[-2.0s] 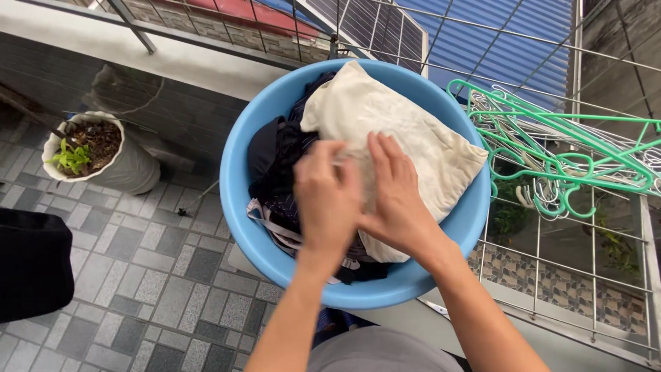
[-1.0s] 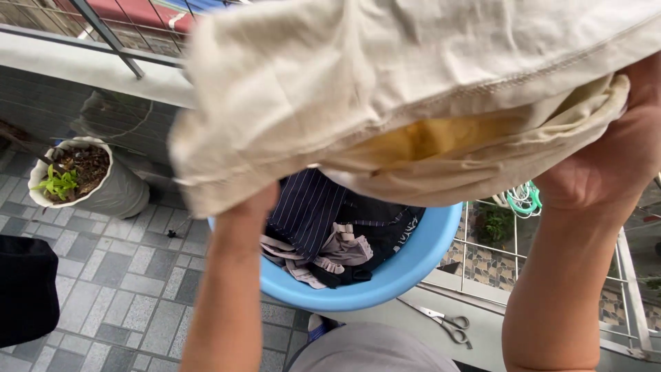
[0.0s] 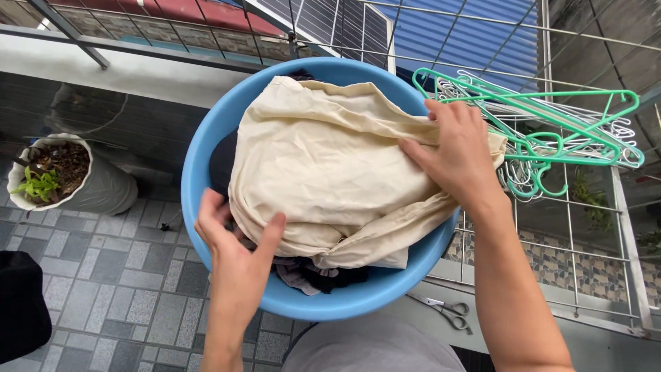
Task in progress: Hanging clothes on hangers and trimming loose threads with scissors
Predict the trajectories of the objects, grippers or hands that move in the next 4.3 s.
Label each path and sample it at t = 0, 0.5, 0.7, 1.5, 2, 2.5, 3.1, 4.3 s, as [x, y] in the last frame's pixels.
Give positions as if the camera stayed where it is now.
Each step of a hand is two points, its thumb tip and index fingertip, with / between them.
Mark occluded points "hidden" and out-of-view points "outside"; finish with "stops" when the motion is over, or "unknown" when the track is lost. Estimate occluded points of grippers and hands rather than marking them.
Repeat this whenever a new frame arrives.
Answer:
cream T-shirt: [336, 170] [325, 126] [377, 132] [350, 170] [321, 175] [329, 174] [319, 183] [319, 183]
grey-handled scissors: [444, 308] [444, 308] [444, 308] [444, 308] [444, 308] [444, 308] [444, 308] [489, 338]
left hand: [283, 216]/[220, 183] [122, 74]/[111, 58] [293, 53]/outside [231, 220]/[223, 210] [163, 236]/[137, 216] [111, 247]/[136, 226] [269, 316]/[277, 319] [423, 362]/[428, 346]
right hand: [409, 137]/[425, 107] [529, 72]/[522, 84] [532, 103]/[529, 114] [383, 57]/[383, 43] [428, 98]/[436, 82] [390, 107]/[399, 82] [500, 276]/[486, 288] [500, 350]/[495, 332]

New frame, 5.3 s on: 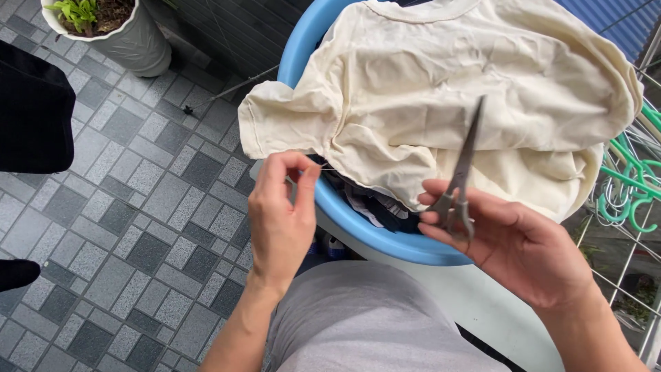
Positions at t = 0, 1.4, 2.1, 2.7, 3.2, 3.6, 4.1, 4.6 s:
grey-handled scissors: [458, 186] [402, 243] [361, 223] [343, 214] [327, 212] [325, 211] [314, 203] [307, 201]
left hand: [319, 169]/[312, 173] [318, 179]/[315, 192] [314, 189]/[316, 204] [260, 178]/[264, 181] [272, 175]/[282, 166] [276, 182]/[278, 181] [258, 192]/[263, 194] [258, 198]/[263, 200]
right hand: [489, 207]/[434, 188] [442, 274]/[374, 263] [384, 250]/[338, 239] [380, 244]/[335, 234] [364, 241]/[328, 229] [361, 238]/[329, 227] [345, 218]/[312, 208] [340, 206]/[309, 207]

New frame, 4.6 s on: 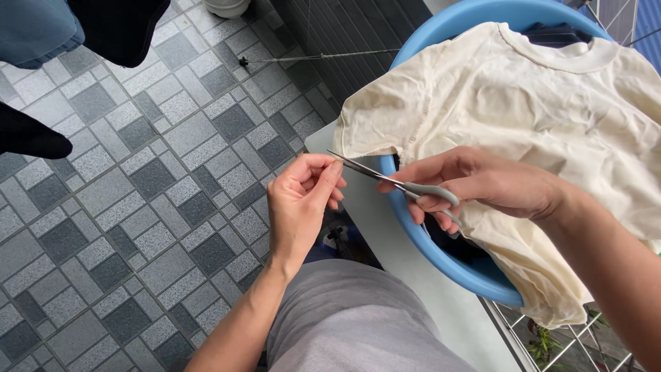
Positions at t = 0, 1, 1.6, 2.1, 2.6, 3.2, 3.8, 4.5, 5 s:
cream T-shirt: [522, 129] [522, 129] [522, 129] [522, 129] [522, 129] [545, 145] [570, 154] [592, 155] [579, 155]
grey-handled scissors: [398, 185] [385, 166] outside outside [598, 261] [427, 118] [486, 148] [561, 145] [639, 188]
left hand: [338, 165]/[341, 169] [334, 163]/[340, 164] [536, 279]/[532, 279] outside [410, 183]/[420, 165] [359, 136]/[363, 120] [435, 114]/[427, 131] [476, 120]/[475, 117] [503, 138]/[490, 146]
right hand: [426, 202]/[382, 192] [422, 191]/[377, 169] [627, 342]/[600, 271] outside [546, 307]/[562, 250] [411, 167]/[397, 126] [446, 191]/[456, 139] [503, 211]/[538, 142] [549, 225]/[596, 175]

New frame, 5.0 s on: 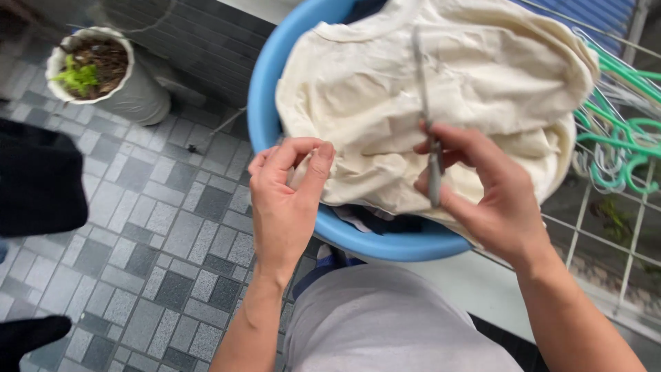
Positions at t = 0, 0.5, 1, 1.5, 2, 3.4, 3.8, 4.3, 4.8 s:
cream T-shirt: [423, 109] [424, 110] [423, 113] [410, 110] [424, 106] [440, 108] [428, 117] [435, 110] [441, 113]
grey-handled scissors: [432, 139] [658, 226] [468, 295] [468, 282] [478, 285] stops
left hand: [328, 150]/[330, 157] [486, 242]/[505, 216] [508, 248]/[521, 212] [413, 158]/[410, 156] [399, 148]/[393, 155] [382, 15]/outside [329, 32]/outside [439, 68]/[413, 53] [409, 40]/[403, 52]
right hand: [419, 190]/[424, 130] [608, 242]/[630, 219] [499, 319]/[488, 293] [486, 299]/[491, 301] [540, 105]/[559, 78] [580, 136]/[593, 131] [539, 142]/[547, 123] [479, 152]/[473, 156] [577, 112]/[551, 115]

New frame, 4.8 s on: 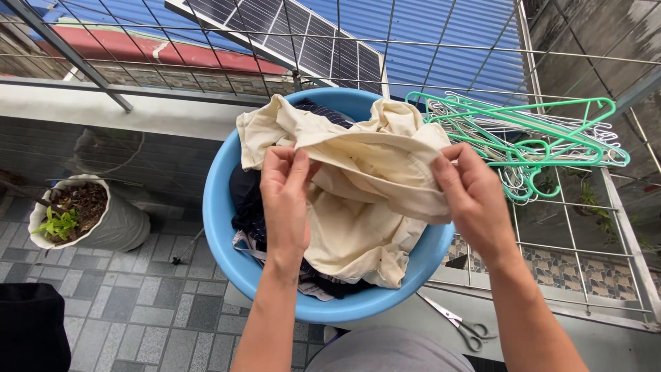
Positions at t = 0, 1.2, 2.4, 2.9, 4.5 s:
cream T-shirt: [356, 186] [369, 185] [368, 184] [367, 188] [328, 197]
green plastic hanger: [522, 131] [520, 129] [527, 136] [526, 134] [416, 140]
left hand: [305, 148]/[305, 156] [373, 166]/[372, 165] [373, 172]/[375, 165] [368, 174]/[370, 169] [268, 133]/[252, 135]
right hand: [440, 166]/[427, 170] [512, 157]/[510, 154] [497, 174]/[493, 150] [497, 172]/[484, 139] [431, 169]/[407, 161]

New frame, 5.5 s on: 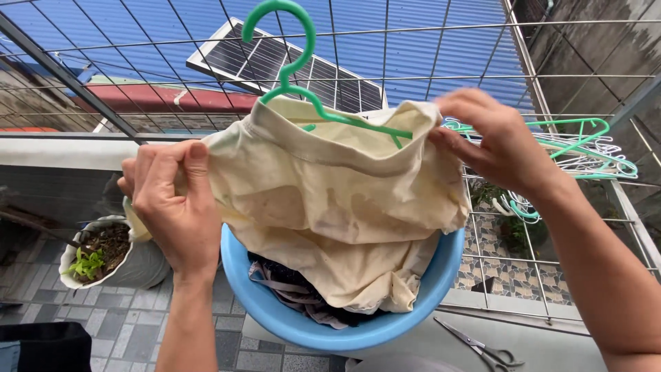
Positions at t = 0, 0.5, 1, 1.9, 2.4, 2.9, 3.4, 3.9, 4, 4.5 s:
cream T-shirt: [330, 202] [178, 257] outside outside outside outside outside outside outside outside
green plastic hanger: [305, 103] [15, 133] hidden outside outside outside outside outside outside outside
left hand: [201, 143]/[209, 156] outside unknown
right hand: [433, 139]/[427, 103] [235, 134]/[210, 77] outside outside [83, 258]/[85, 258] outside outside outside outside unknown

